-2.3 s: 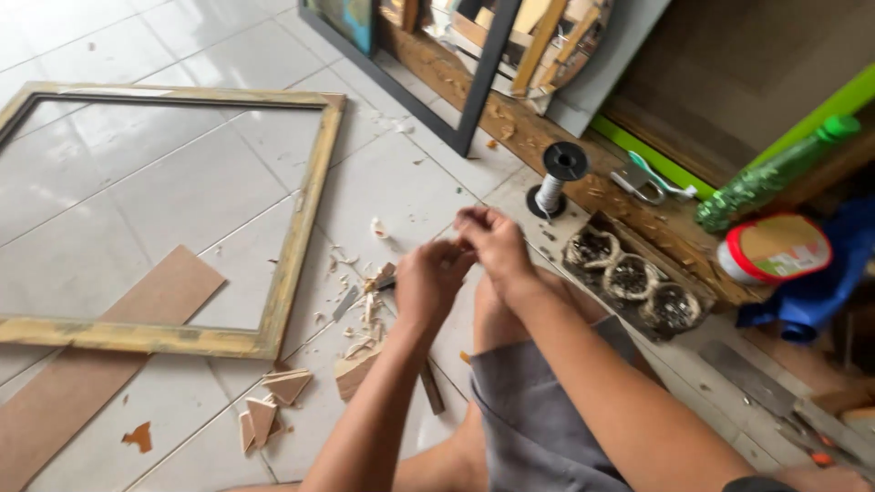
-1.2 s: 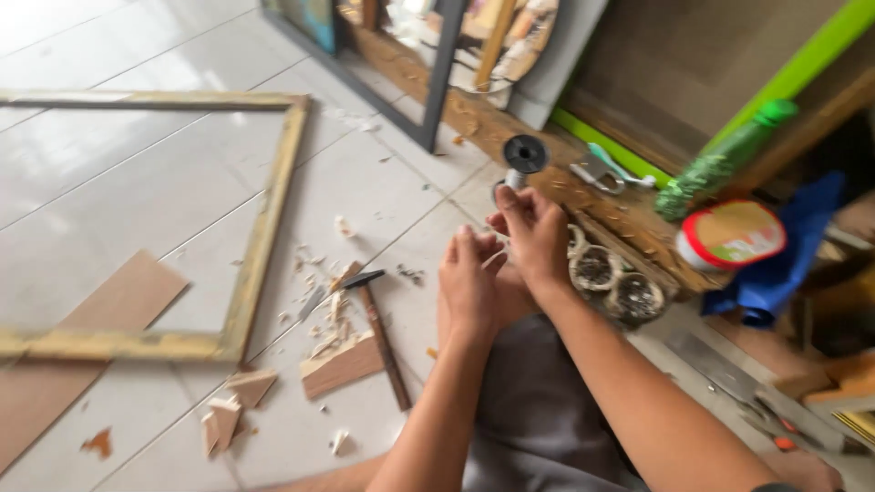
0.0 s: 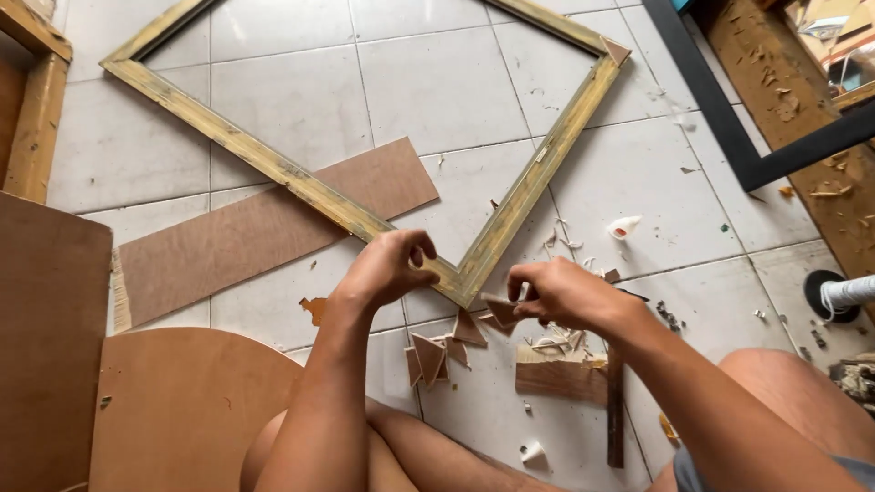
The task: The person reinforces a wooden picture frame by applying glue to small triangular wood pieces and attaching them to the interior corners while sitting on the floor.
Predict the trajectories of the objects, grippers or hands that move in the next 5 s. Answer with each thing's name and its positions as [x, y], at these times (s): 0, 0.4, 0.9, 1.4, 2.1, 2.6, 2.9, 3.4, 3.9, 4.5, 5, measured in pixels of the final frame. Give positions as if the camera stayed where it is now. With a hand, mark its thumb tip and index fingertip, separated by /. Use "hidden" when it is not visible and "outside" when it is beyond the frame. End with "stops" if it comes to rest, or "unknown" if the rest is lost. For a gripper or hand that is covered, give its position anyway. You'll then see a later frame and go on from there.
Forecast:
triangular plywood piece: [500, 310] [464, 279] stops
small white glue bottle: [623, 227] [623, 227] [623, 227] [623, 227] [613, 226] [582, 236] [511, 275] [503, 287] [503, 287] [497, 290] [489, 303]
left hand: [433, 285]/[432, 260] [455, 266]/[452, 259] [447, 282]/[452, 271] [451, 289]/[449, 272] [456, 282]/[466, 274] stops
right hand: [520, 314]/[509, 302] [487, 270]/[478, 256] [472, 272]/[471, 263] [472, 273]/[472, 267] [595, 242]/[609, 228] [561, 222]/[558, 223] [497, 284]/[504, 281] [492, 294]/[496, 291] [488, 293]/[494, 290] [484, 295]/[492, 296] [475, 306]/[484, 309]

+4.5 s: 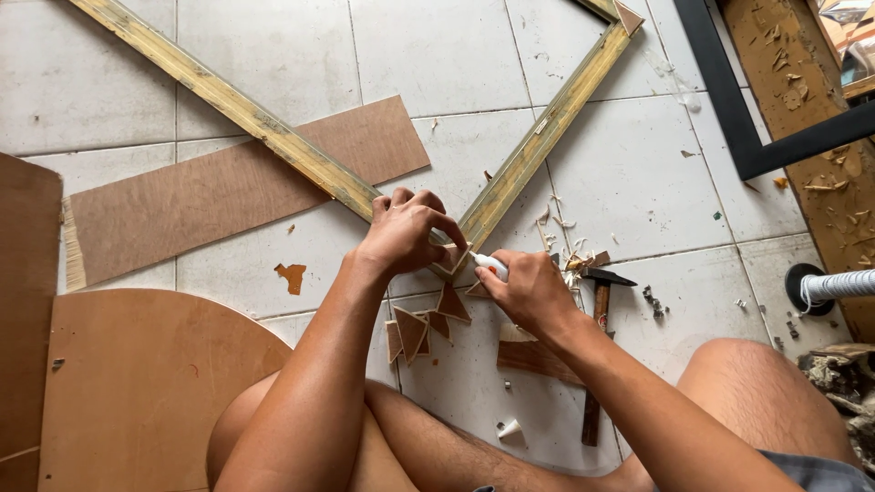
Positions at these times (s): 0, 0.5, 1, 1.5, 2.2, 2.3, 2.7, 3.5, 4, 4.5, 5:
small white glue bottle: [491, 265] [481, 278] [451, 276] [443, 273] [496, 215] [481, 215] [459, 228] [461, 229] [478, 231] [511, 218] [451, 187]
left hand: [448, 258]/[460, 245] [448, 258]/[460, 246] [450, 258]/[462, 244] [448, 256]/[461, 242] [451, 267]/[449, 268] [475, 306]/[448, 263] [492, 316]/[447, 267] [495, 315]/[449, 271] [498, 312]/[452, 269] [500, 250]/[471, 245] [469, 182]/[455, 181]
right hand: [479, 271]/[486, 271] [469, 282]/[477, 285] [444, 283]/[455, 284] [439, 279]/[446, 284] [495, 227]/[488, 209] [479, 225]/[470, 197] [465, 232]/[458, 222] [475, 227]/[469, 221] [495, 226]/[489, 223] [504, 237]/[507, 217] [526, 235]/[532, 201]

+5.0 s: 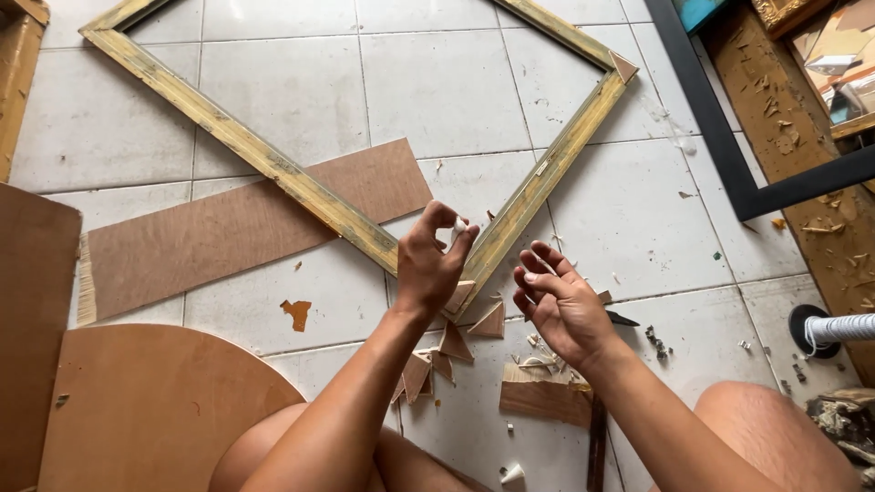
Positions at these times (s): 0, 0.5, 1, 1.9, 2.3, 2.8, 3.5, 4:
small white glue bottle: [458, 232] [495, 284] [503, 287] [508, 293] [511, 296] hidden hidden hidden
left hand: [475, 228]/[461, 226] [517, 281]/[516, 272] [508, 295]/[508, 282] [538, 260]/[545, 255] [455, 214]/[484, 255] [525, 280]/[524, 260] [528, 276]/[526, 266] [534, 282]/[534, 258]
right hand: [530, 278]/[536, 245] [539, 271]/[555, 232] [545, 265]/[558, 226] [532, 267]/[556, 217] [521, 273]/[546, 215] [534, 264]/[560, 209] stops

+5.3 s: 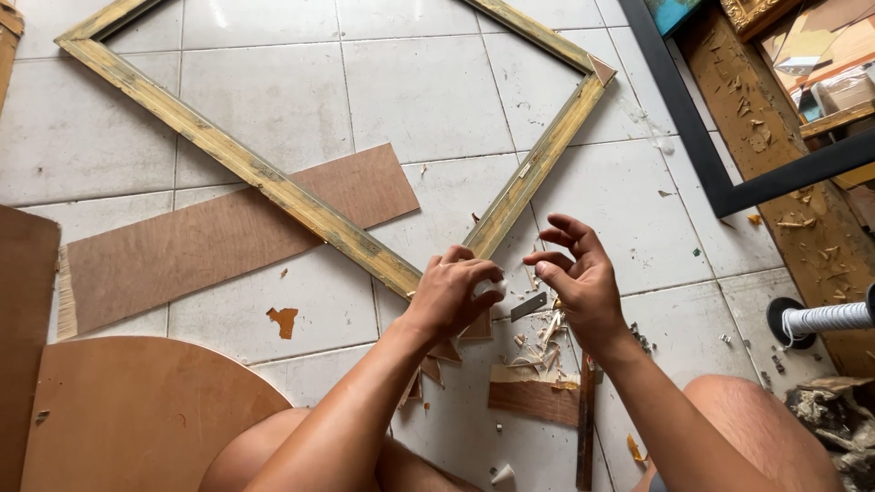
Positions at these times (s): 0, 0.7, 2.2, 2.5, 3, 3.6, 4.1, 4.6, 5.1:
small white glue bottle: [489, 287] [497, 258] [480, 229] [476, 228] [471, 225] stops
thin pale stick: hidden [530, 256] [544, 246] [544, 250] [546, 258] [546, 247] [545, 247] [562, 255] [550, 252]
left hand: [496, 297]/[497, 284] [488, 260]/[494, 248] [475, 236]/[481, 222] [474, 236]/[479, 218] [472, 234]/[477, 215] stops
right hand: [538, 267]/[554, 214] [531, 263]/[547, 226] [555, 250]/[557, 237] [566, 241]/[566, 246] [565, 246]/[575, 245] [557, 248]/[569, 242] [553, 249]/[563, 240] [569, 236]/[562, 238] [567, 237]/[562, 234]

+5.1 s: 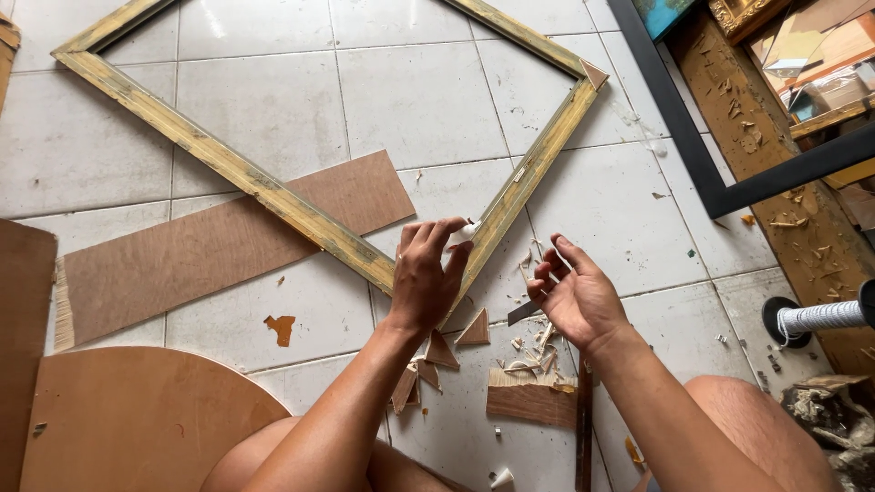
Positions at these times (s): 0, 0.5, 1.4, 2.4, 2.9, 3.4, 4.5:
small white glue bottle: [463, 232] [461, 232] [494, 267] [582, 247] stops
gray cutter blade: [522, 312] [522, 312] [522, 312] [522, 312] [522, 315] [522, 317] [470, 293]
left hand: [468, 242]/[468, 222] [467, 241]/[468, 221] [483, 266]/[480, 256] [346, 202]/[340, 203] [412, 331]/[424, 279] [445, 316]/[445, 275] [450, 303]/[441, 268]
right hand: [563, 241]/[558, 239] [552, 251]/[561, 239] [488, 288]/[496, 249] [434, 296]/[426, 259] [484, 273]/[484, 261] [538, 317]/[538, 306] [476, 287]/[478, 296]

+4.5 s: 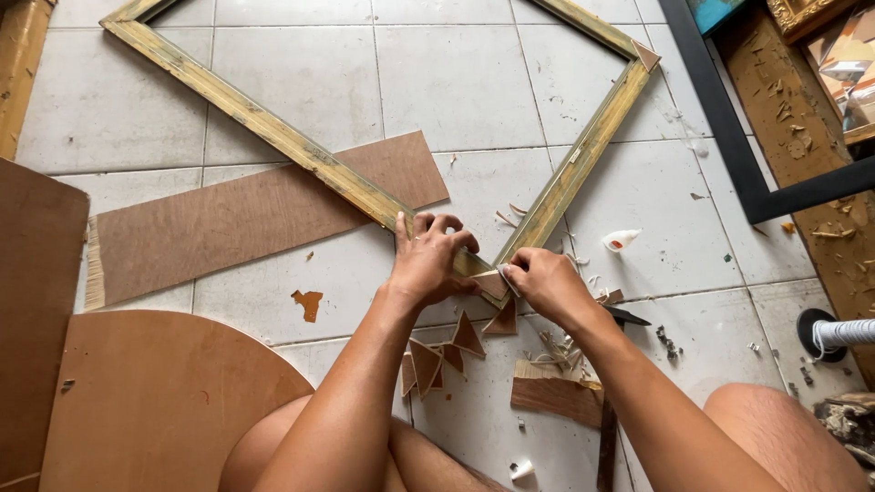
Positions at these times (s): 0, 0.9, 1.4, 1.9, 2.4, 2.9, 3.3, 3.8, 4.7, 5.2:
gray cutter blade: [507, 279] [499, 278] [500, 273] [499, 279] [495, 285] [497, 285] [495, 285] [495, 284] [484, 285] [496, 277]
right hand: [507, 275]/[508, 284] [499, 272]/[498, 281] [511, 279]/[503, 262] [506, 283]/[506, 266] [509, 282]/[506, 282] [508, 286]/[505, 286] [506, 286]/[501, 288] [504, 285]/[507, 289] [498, 278]/[497, 289] [507, 286]/[504, 278]

